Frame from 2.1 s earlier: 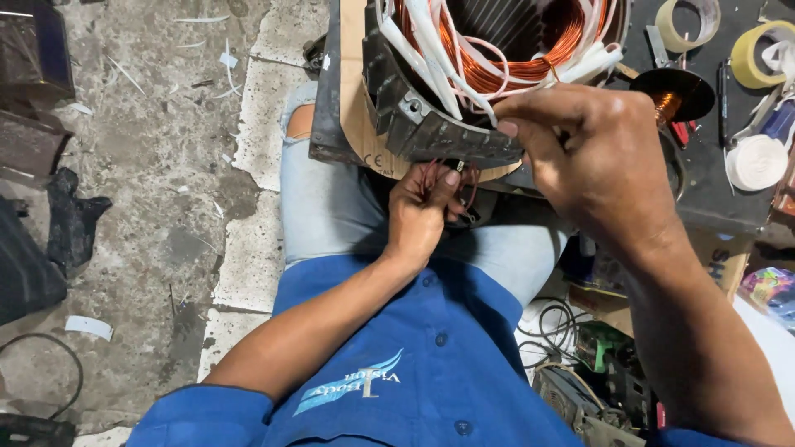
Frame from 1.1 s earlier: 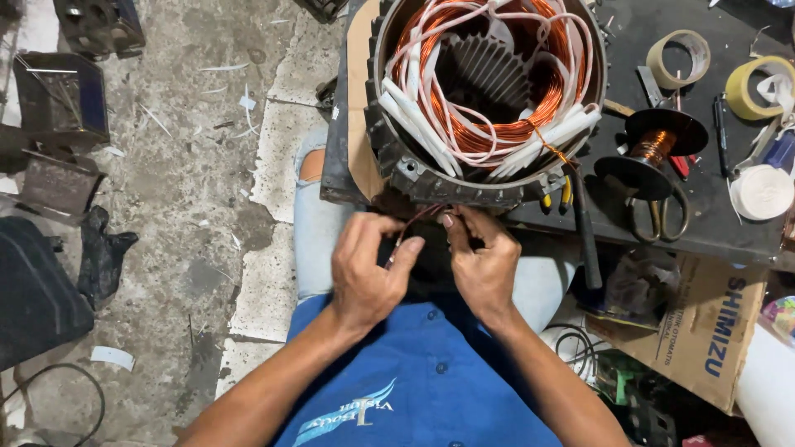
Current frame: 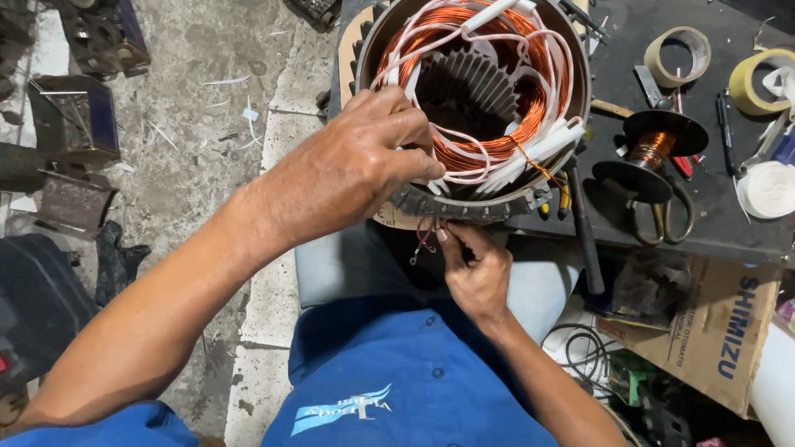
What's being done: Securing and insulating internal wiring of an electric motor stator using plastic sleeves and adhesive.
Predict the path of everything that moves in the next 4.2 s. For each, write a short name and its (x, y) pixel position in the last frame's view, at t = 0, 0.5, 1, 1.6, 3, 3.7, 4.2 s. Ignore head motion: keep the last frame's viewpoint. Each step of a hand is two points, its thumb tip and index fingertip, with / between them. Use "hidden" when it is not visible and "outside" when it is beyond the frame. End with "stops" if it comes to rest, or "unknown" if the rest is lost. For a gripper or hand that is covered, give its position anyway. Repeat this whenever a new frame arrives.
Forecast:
left hand: (422, 169)/(426, 173) (425, 168)/(432, 168) (420, 179)/(438, 171) (398, 158)/(416, 146) (427, 172)/(411, 176) (426, 159)/(412, 160) (421, 171)/(412, 170)
right hand: (444, 238)/(448, 225) (443, 245)/(447, 232) (442, 248)/(444, 234) (445, 250)/(446, 236) (434, 233)/(436, 226) (433, 243)/(436, 230) (429, 248)/(434, 235)

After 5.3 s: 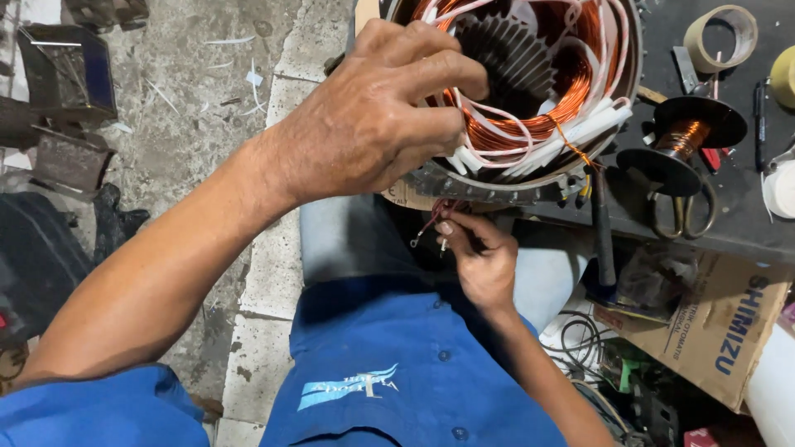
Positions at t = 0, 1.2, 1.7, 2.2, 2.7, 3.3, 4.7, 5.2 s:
red lead wires with metal ring terminals: (437, 220) (438, 244) (440, 245) (438, 245) (437, 245) (436, 246) (434, 236) (429, 233)
left hand: (456, 144)/(442, 145) (457, 147)/(446, 145) (456, 150)/(445, 151) (460, 151)/(448, 151) (461, 150)/(447, 150) (457, 150)/(442, 153) (443, 156)/(459, 140) (416, 255)/(415, 245)
right hand: (446, 229)/(446, 217) (454, 238)/(448, 234) (453, 245)/(451, 237) (448, 244)/(448, 239) (448, 245)/(445, 239) (448, 245)/(443, 240) (430, 270)/(440, 240) (426, 268)/(439, 236)

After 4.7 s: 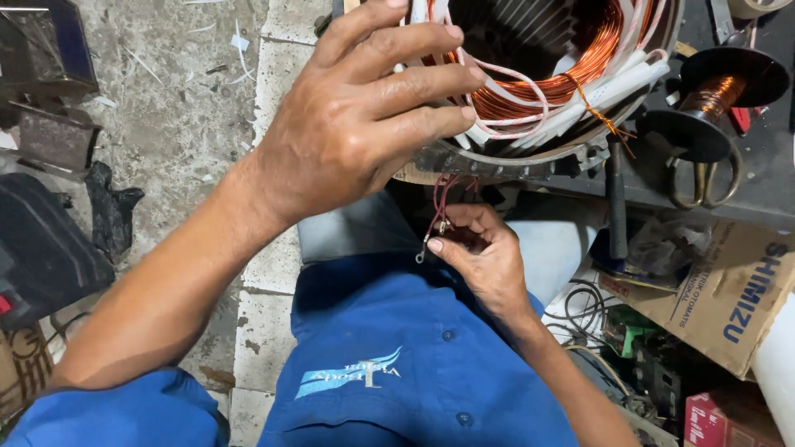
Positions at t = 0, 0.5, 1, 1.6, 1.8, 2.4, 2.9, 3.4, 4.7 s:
left hand: (450, 133)/(468, 115) (421, 236)/(420, 225) (423, 234)/(417, 228) (424, 234)/(424, 224) (424, 232)/(425, 221) (429, 232)/(429, 218) (422, 229)/(426, 219) (422, 231)/(424, 226) unknown
right hand: (435, 250)/(446, 217) (431, 248)/(445, 212) (449, 209)/(445, 202) (439, 204)/(443, 204) (441, 203)/(445, 203) (439, 206)/(448, 206) (435, 207)/(446, 206) (431, 209)/(439, 207) outside

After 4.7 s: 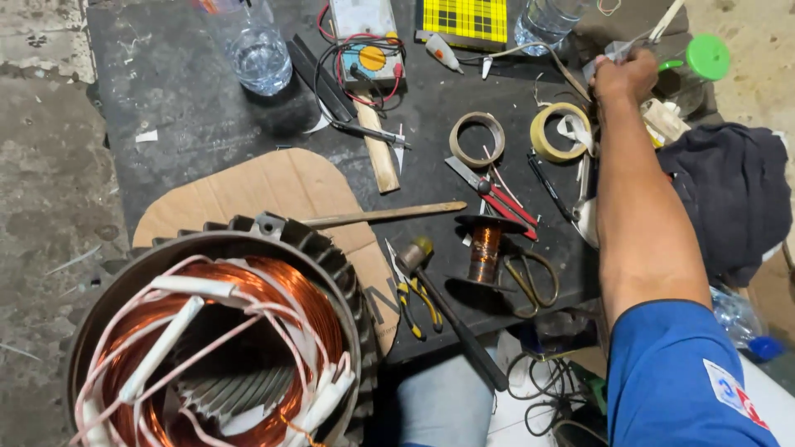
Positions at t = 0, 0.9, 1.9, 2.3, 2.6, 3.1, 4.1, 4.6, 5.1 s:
small white glue bottle with thin nozzle: (615, 55) (553, 382) outside outside outside outside outside stops
right hand: (606, 58)/(616, 62) (563, 382)/(546, 360) outside outside outside outside outside outside outside

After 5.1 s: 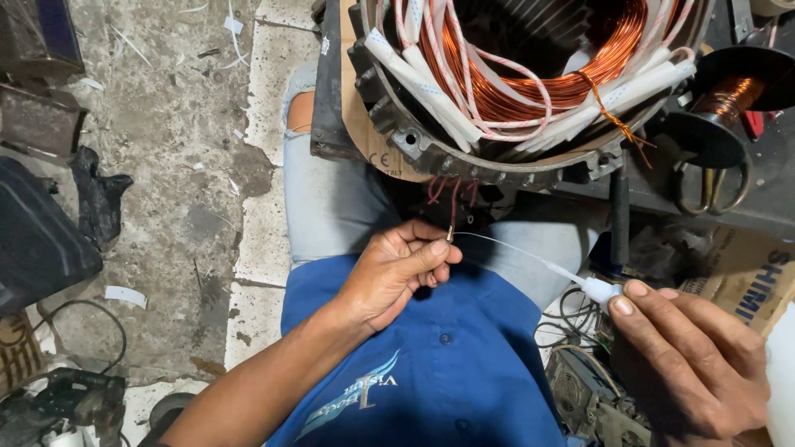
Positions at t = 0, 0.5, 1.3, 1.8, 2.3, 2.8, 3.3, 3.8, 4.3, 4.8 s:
right hand: (612, 328)/(614, 301) (616, 321)/(616, 301) (617, 325)/(613, 301) (614, 308)/(616, 295) (618, 313)/(619, 300) (623, 319)/(618, 301) (617, 325)/(618, 303) (621, 312)/(618, 301) (618, 312)/(619, 304) (617, 326)/(618, 305)

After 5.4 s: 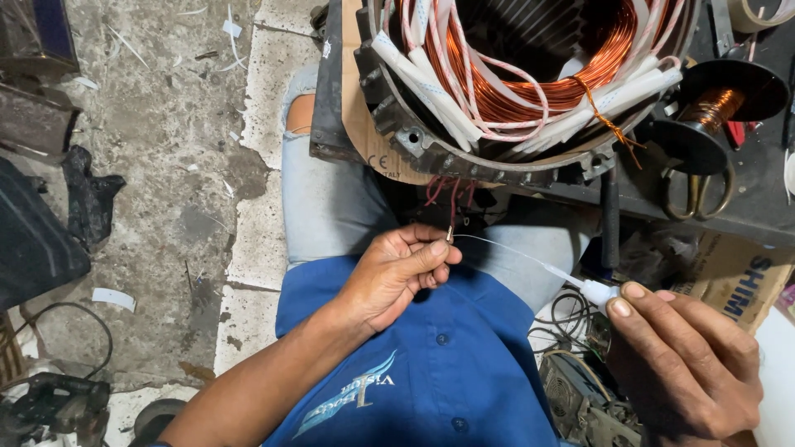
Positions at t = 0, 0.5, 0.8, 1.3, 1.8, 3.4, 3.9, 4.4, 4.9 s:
red lead wires with metal ring terminals: (452, 211) (452, 210) (453, 212) (452, 212) (447, 215) (447, 229) (449, 221) (447, 210) (445, 212)
small white glue bottle with thin nozzle: (607, 298) (607, 298) (607, 292) (607, 292) (748, 269) hidden hidden hidden hidden
right hand: (612, 316)/(615, 303) (612, 322)/(612, 302) (611, 306)/(615, 298) (615, 300)/(615, 295) (723, 266)/(790, 246) unknown

